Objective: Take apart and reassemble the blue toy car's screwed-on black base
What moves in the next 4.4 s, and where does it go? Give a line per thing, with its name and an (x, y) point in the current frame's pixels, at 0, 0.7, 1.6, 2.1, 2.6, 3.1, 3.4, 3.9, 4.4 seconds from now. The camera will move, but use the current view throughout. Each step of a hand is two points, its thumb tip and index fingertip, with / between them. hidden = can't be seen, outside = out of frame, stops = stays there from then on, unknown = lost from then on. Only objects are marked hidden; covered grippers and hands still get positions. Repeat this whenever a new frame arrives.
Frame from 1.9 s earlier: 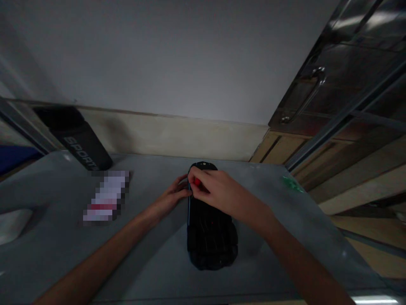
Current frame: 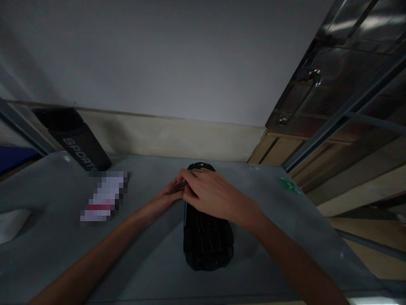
small red-handled screwdriver: (185, 183) (184, 181) (186, 186) (185, 183) (183, 181) (191, 178) (229, 171) (232, 186) (234, 185)
right hand: (184, 187)/(180, 185) (181, 184)/(181, 182) (178, 187)/(177, 187) (180, 185)/(181, 184) (179, 185)/(180, 182) (187, 179)/(186, 180) (227, 158)/(225, 174) (231, 174)/(232, 189) (227, 181)/(225, 186)

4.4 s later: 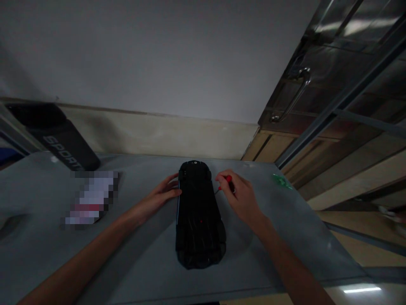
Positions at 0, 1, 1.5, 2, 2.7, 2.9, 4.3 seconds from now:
right hand: (220, 178)/(217, 183) (219, 180)/(213, 177) (219, 181)/(212, 175) (219, 182)/(212, 181) (220, 183)/(210, 177) (218, 182)/(212, 179) (219, 181)/(215, 180)

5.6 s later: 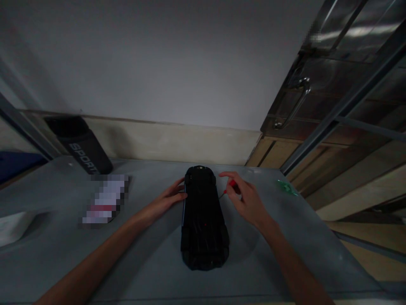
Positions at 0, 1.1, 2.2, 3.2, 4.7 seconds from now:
small red-handled screwdriver: (232, 185) (225, 195) (222, 190) stops
right hand: (225, 186)/(217, 179) (223, 189)/(220, 187) stops

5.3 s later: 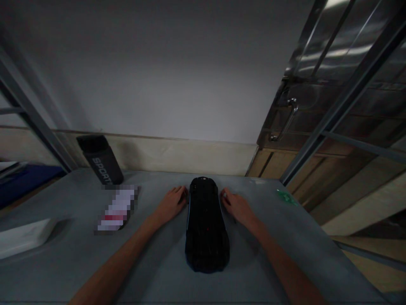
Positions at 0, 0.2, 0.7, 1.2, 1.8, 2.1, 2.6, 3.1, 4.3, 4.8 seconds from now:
small red-handled screwdriver: (224, 199) (224, 199) (224, 199) (224, 200) (224, 199) (231, 186) (227, 190) (225, 192) (226, 194) (228, 192)
left hand: (184, 199)/(187, 198) (184, 198)/(187, 198) (184, 199)/(187, 198) (184, 199)/(187, 199) (194, 197)/(188, 178) (195, 199)/(195, 185) stops
right hand: (224, 199)/(221, 197) (223, 199)/(220, 197) (224, 199)/(221, 197) (224, 199)/(221, 197) (224, 201)/(220, 196) (229, 187)/(231, 182) (225, 192)/(222, 186) (219, 195)/(216, 184) (222, 195)/(216, 185) (223, 193)/(219, 188)

